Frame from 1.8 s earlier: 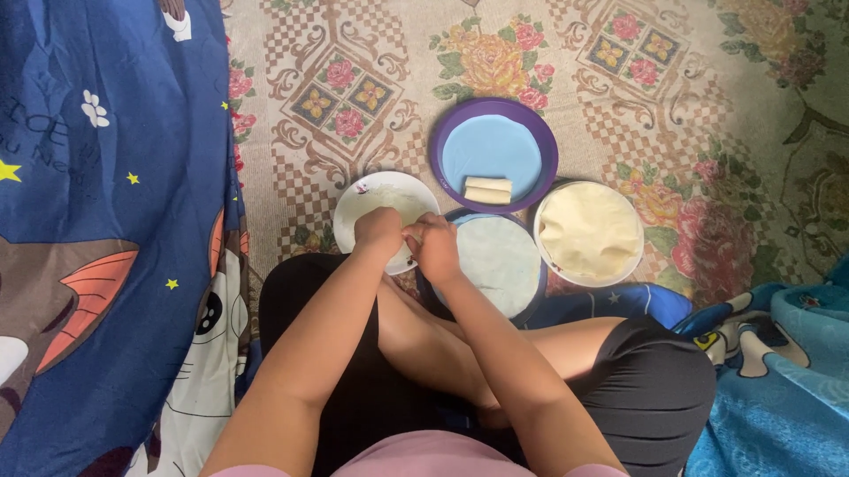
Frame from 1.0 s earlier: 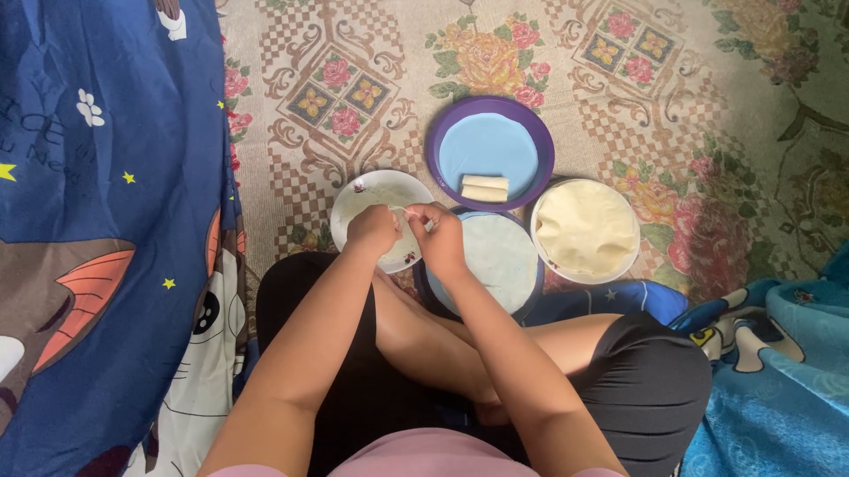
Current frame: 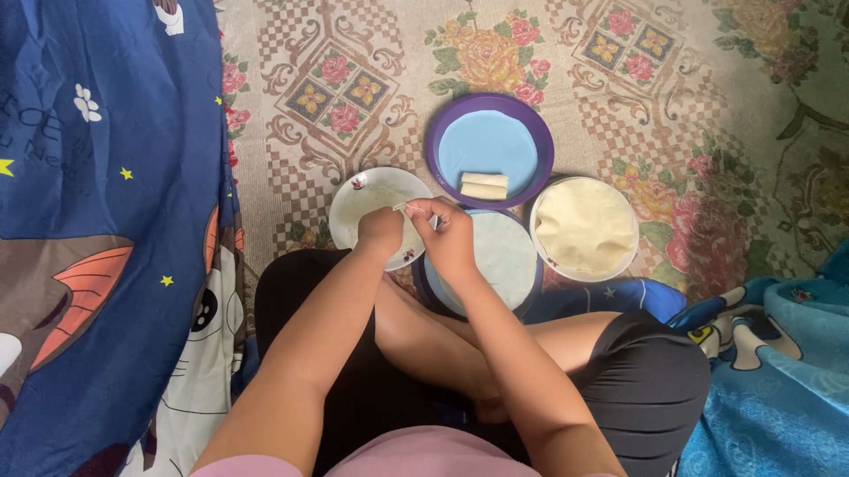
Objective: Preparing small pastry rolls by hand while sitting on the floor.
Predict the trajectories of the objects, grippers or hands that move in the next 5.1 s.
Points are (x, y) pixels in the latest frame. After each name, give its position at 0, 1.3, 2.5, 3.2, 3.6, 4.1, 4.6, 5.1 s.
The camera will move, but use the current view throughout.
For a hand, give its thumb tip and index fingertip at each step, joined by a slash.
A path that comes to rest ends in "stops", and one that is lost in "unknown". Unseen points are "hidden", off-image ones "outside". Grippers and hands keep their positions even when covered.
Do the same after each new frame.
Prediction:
pinch of white shredded filling: (402, 211) (450, 224) (497, 281) (492, 285) (490, 285) (496, 286) (492, 274) (488, 282)
left hand: (391, 227)/(393, 228) (448, 229)/(449, 218) (496, 281)/(497, 268) (488, 298)/(500, 275) (483, 284)/(488, 285) (491, 289)/(498, 287) (482, 274)/(486, 269) (478, 287)/(483, 284)
right hand: (409, 215)/(407, 212) (446, 233)/(446, 227) (498, 292)/(494, 287) (494, 291)/(491, 286) (494, 293)/(489, 285) (488, 297)/(484, 279) (503, 289)/(501, 284) (500, 289)/(497, 281)

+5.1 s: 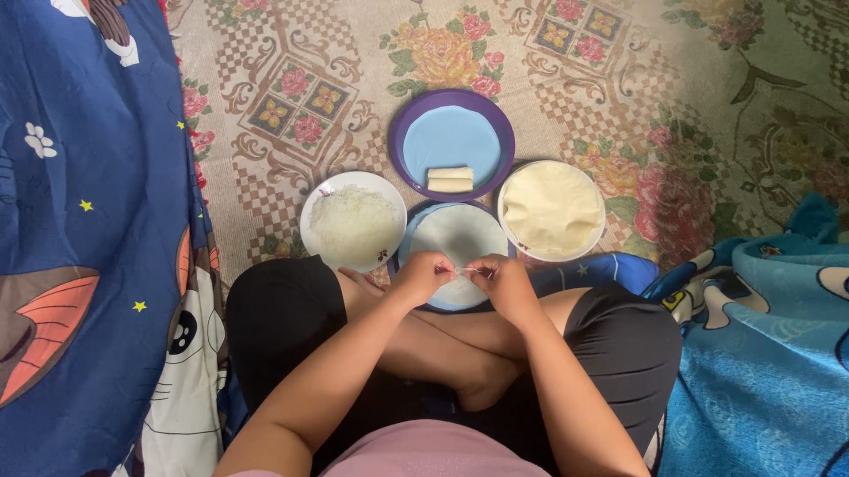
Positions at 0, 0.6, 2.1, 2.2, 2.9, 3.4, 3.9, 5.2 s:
pinch of white shredded filling: (459, 272) (454, 271) (477, 260) (476, 260) (457, 276) (459, 274) (467, 269) (469, 273)
left hand: (451, 277)/(455, 274) (452, 282)/(449, 267) (466, 265)/(468, 264) (465, 265)/(467, 263) (472, 289)/(466, 278) (471, 283)/(470, 276) (472, 273)/(474, 273) (467, 276)/(461, 281)
right hand: (471, 276)/(467, 269) (468, 276)/(461, 267) (494, 265)/(492, 261) (493, 267)/(489, 263) (467, 281)/(461, 272) (470, 275)/(466, 265) (476, 267)/(471, 259) (469, 287)/(463, 262)

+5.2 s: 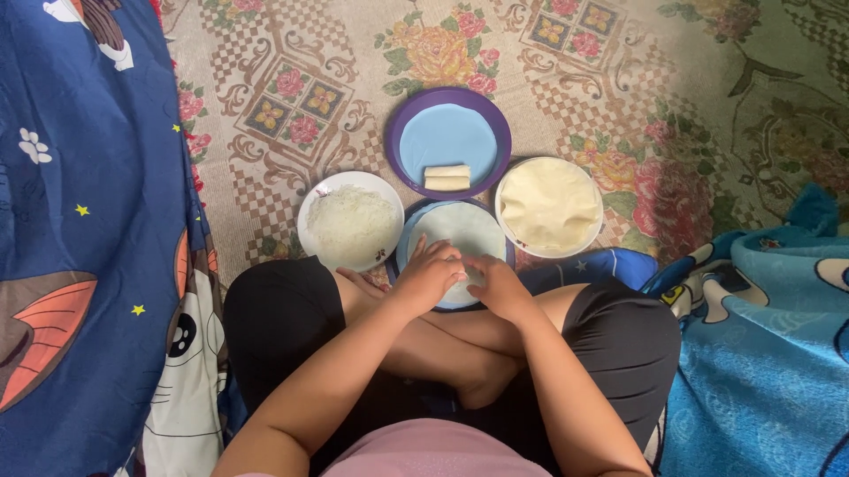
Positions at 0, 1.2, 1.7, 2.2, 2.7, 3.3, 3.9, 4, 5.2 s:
left hand: (463, 275)/(458, 280) (449, 271)/(451, 275) (449, 272)/(445, 274) (449, 276)/(442, 273) (440, 285)/(431, 274) (452, 292)/(450, 262) (449, 289)/(445, 269) (449, 287)/(446, 269) (440, 283)/(439, 269)
right hand: (467, 286)/(460, 261) (465, 278)/(461, 270) (471, 276)/(463, 272) (475, 277)/(466, 269) (480, 278)/(468, 269) (477, 271)/(468, 261) (469, 287)/(465, 260) (471, 288)/(467, 266) (484, 281)/(476, 267)

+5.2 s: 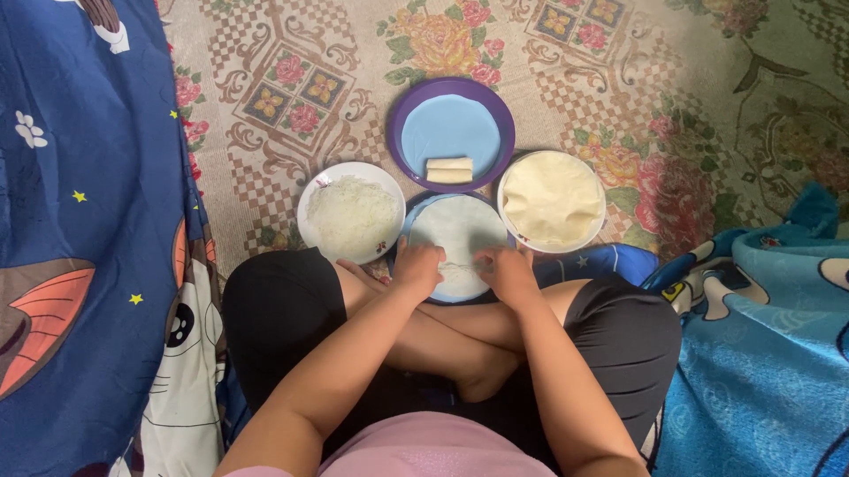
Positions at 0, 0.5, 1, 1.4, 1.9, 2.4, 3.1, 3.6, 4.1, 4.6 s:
left hand: (440, 278)/(439, 264) (445, 284)/(444, 267) (444, 281)/(444, 271) (437, 272)/(437, 256) (450, 281)/(450, 262) (444, 268)/(443, 266) (441, 281)/(444, 263) (439, 276)/(439, 262) (447, 270)/(446, 265) (434, 256)/(436, 253)
right hand: (484, 276)/(477, 263) (468, 284)/(462, 269) (468, 279)/(463, 270) (474, 278)/(466, 262) (463, 290)/(455, 268) (462, 280)/(457, 271) (469, 284)/(464, 267) (466, 283)/(463, 270) (461, 277)/(458, 274) (476, 263)/(469, 259)

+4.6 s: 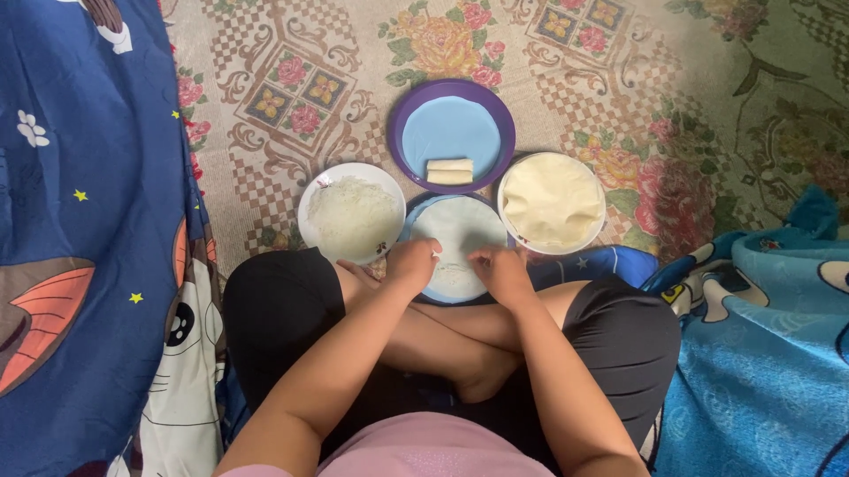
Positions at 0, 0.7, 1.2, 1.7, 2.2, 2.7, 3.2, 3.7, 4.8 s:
pinch of white shredded filling: (452, 265) (449, 267) (450, 265) (444, 261) (437, 257) stops
pinch of white shredded filling: hidden hidden hidden hidden hidden hidden (359, 213) (363, 224) (365, 230)
left hand: (434, 258)/(437, 254) (439, 278)/(440, 267) (447, 270)/(445, 262) (359, 230)/(354, 226) (360, 232)/(362, 235) (353, 224)/(356, 230) (352, 216)/(356, 221) (355, 224)/(359, 225) (337, 211)/(337, 208)
right hand: (476, 265)/(469, 260) (461, 284)/(456, 274) (453, 275)/(452, 266) (394, 236)/(387, 234) (381, 230)/(378, 231) (375, 231)/(373, 232) (363, 221)/(356, 216) (357, 235)/(354, 223) (361, 230)/(360, 229)

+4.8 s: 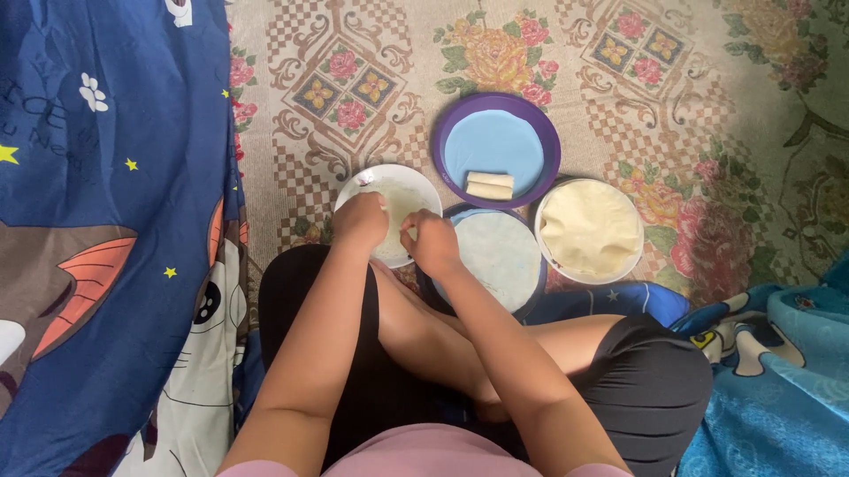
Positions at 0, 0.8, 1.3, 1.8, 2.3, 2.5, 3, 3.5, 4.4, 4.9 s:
pinch of white shredded filling: (410, 233) (409, 213) (489, 225) (518, 279) (532, 291) (524, 292) (505, 284) (514, 278) (478, 269) (484, 278)
left hand: (382, 211)/(382, 207) (410, 225)/(405, 221) (478, 240)/(482, 228) (507, 291)/(508, 282) (499, 292)/(502, 268) (501, 294)/(505, 273) (502, 288)/(505, 284) (511, 284)/(516, 278) (470, 274)/(467, 268) (473, 279)/(470, 277)
right hand: (405, 233)/(405, 232) (417, 216)/(411, 206) (492, 232)/(496, 219) (532, 284)/(531, 277) (518, 294)/(516, 286) (515, 293)/(514, 286) (512, 291)/(511, 286) (504, 295)/(513, 275) (487, 284)/(486, 276) (496, 289)/(494, 283)

